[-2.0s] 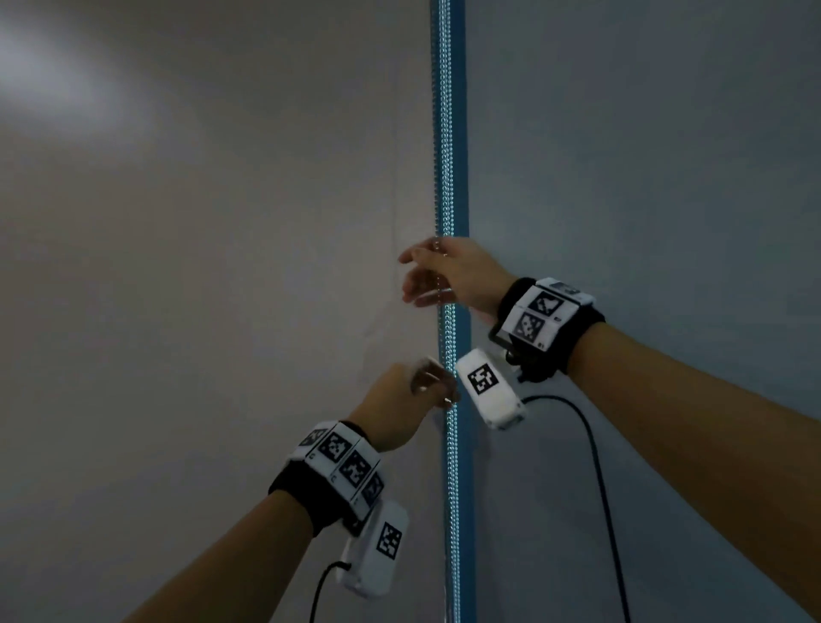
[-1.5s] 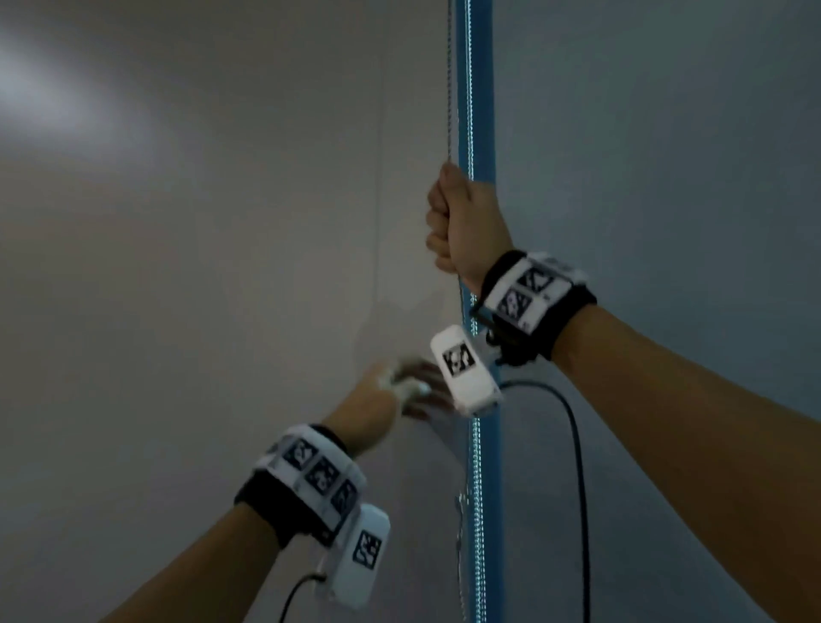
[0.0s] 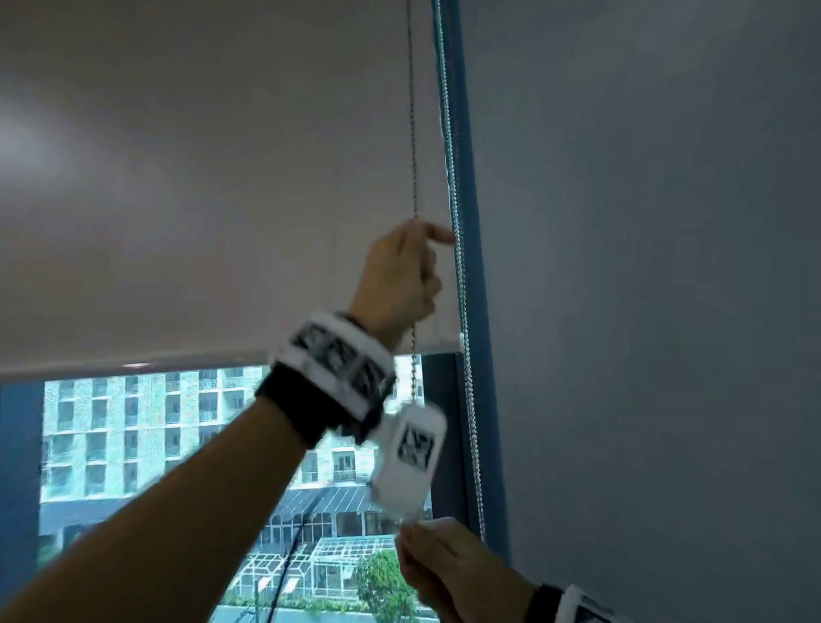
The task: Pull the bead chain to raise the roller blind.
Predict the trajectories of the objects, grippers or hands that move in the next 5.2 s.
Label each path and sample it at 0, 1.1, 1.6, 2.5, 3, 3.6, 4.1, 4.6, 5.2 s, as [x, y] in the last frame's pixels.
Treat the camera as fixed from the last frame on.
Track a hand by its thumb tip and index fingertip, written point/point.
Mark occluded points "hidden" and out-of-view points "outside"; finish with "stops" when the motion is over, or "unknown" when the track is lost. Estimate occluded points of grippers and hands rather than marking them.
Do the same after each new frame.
silver bead chain: [414, 337] [412, 393] [397, 319] [424, 95] [329, 82] [331, 67] [336, 84] [340, 98] [341, 139]
gray-brown roller blind: [218, 180] [154, 26] outside hidden hidden hidden hidden hidden hidden
left hand: [418, 218]/[449, 237] [415, 269]/[425, 308] [397, 341]/[424, 363] [433, 191]/[459, 202] [368, 65]/[395, 79] [391, 179]/[412, 211] [356, 101]/[388, 121] [381, 123]/[410, 118] [378, 149]/[408, 154]
right hand: [393, 525]/[418, 584] [407, 499]/[406, 525] [393, 200]/[411, 242] [422, 56]/[377, 75] [360, 220]/[367, 281] [401, 41]/[352, 48] [392, 195]/[373, 231] [375, 196]/[367, 235] [368, 217]/[350, 242]

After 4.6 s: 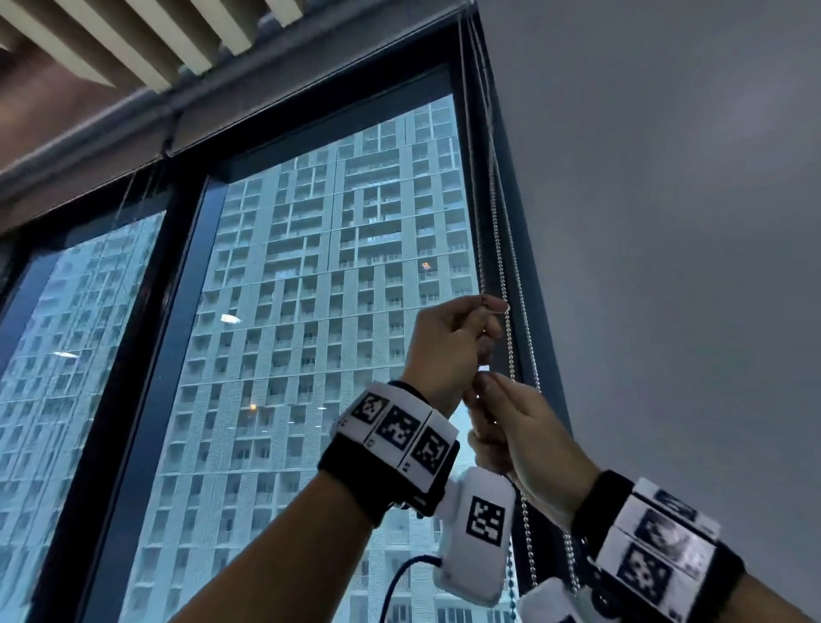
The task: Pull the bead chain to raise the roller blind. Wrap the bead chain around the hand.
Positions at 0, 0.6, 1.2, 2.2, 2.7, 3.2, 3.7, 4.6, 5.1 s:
silver bead chain: [485, 360] [477, 375] [460, 385] [459, 441] [501, 404] [480, 418] [495, 399] [519, 415] [527, 417]
gray-brown roller blind: [314, 67] [296, 100] [296, 100] [296, 100] hidden hidden hidden hidden hidden
left hand: [479, 314]/[504, 312] [478, 335]/[502, 337] [460, 341]/[479, 343] [429, 358]/[484, 321] [518, 448]/[470, 516] [424, 300]/[511, 336] [457, 295]/[544, 354] [542, 329]/[568, 403] [539, 390]/[561, 368]
right hand: [478, 375]/[474, 411] [471, 391]/[453, 410] [483, 357]/[469, 373] [427, 412]/[430, 429] [529, 376]/[529, 401] [523, 442]/[536, 477] [478, 382]/[486, 378] [508, 388]/[522, 400] [520, 402]/[514, 408]

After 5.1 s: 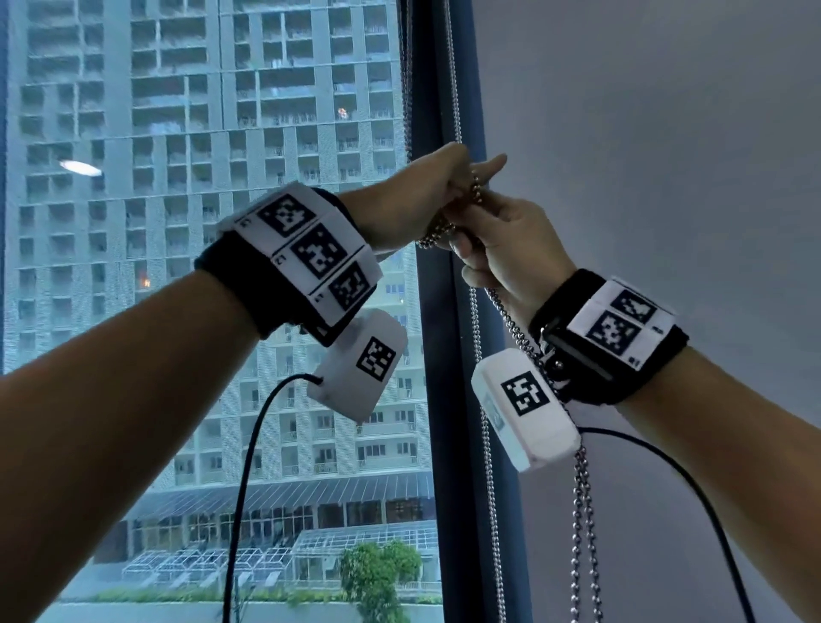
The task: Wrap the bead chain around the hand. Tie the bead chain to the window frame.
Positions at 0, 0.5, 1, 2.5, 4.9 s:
silver bead chain: [455, 225] [463, 220] [460, 216] [435, 212] [451, 308]
left hand: [476, 176]/[498, 172] [453, 237]/[502, 181] [453, 228]/[497, 181] [419, 158]/[454, 180] [424, 275]/[420, 291]
right hand: [449, 209]/[441, 214] [455, 197]/[446, 208] [468, 209]/[442, 207] [471, 210]/[448, 214] [487, 333]/[525, 378]

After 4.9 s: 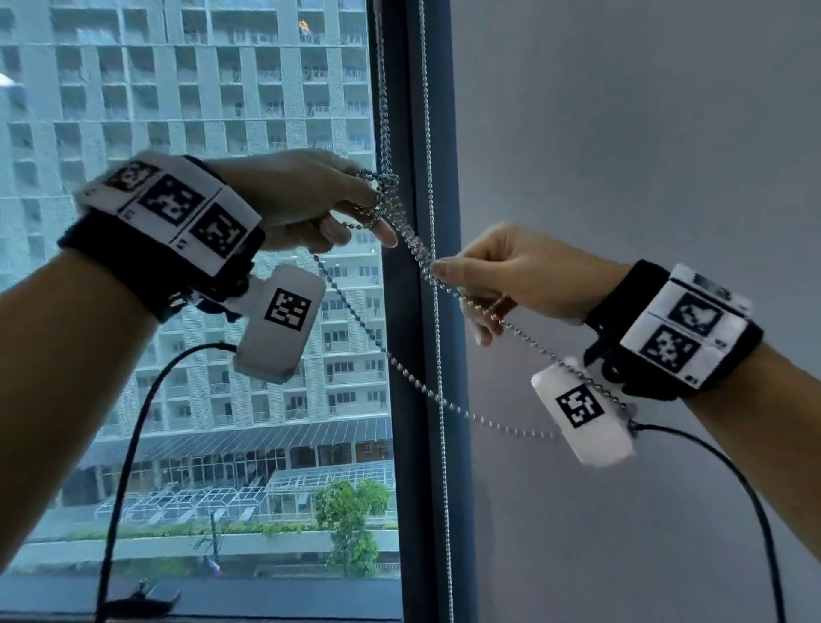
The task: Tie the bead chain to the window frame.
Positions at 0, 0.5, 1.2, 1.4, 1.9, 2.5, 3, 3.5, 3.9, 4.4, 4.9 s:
silver bead chain: [400, 231] [397, 237] [386, 270] [393, 280] [438, 299] [459, 306] [415, 322] [448, 255] [443, 240] [449, 229] [432, 277]
left hand: [375, 198]/[369, 213] [385, 189]/[392, 209] [367, 209]/[359, 187] [387, 224]/[393, 208] [386, 297]/[426, 288] [423, 343]/[445, 304] [423, 323]/[424, 316] [431, 246]/[428, 259] [441, 191]/[453, 213] [434, 202]/[412, 248] [426, 254]/[431, 254]
right hand: [436, 258]/[470, 303] [400, 276]/[438, 327] [378, 407]/[438, 437] [380, 423]/[440, 449] [406, 427]/[447, 459] [407, 401]/[463, 434] [448, 370]/[508, 399] [518, 170]/[498, 222] [529, 186]/[520, 199] [617, 161]/[607, 148] [523, 234]/[540, 283]

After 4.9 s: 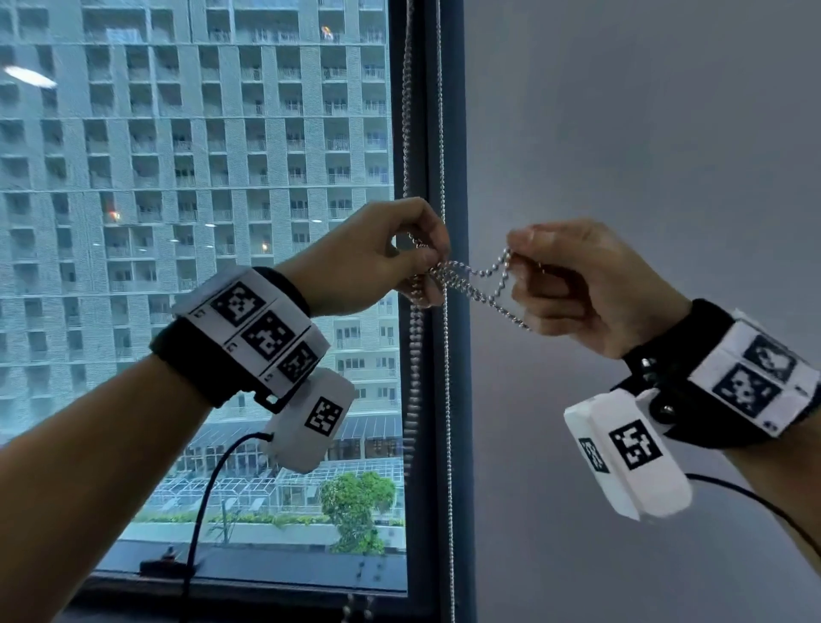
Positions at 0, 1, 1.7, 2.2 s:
silver bead chain: [439, 274] [436, 325] [446, 326] [443, 337]
left hand: [434, 254]/[439, 254] [439, 303]/[460, 287] [443, 324]/[434, 292] [437, 326]/[432, 313]
right hand: [513, 240]/[525, 280] [423, 319]/[433, 337] [448, 335]/[449, 355] [446, 337]/[442, 352]

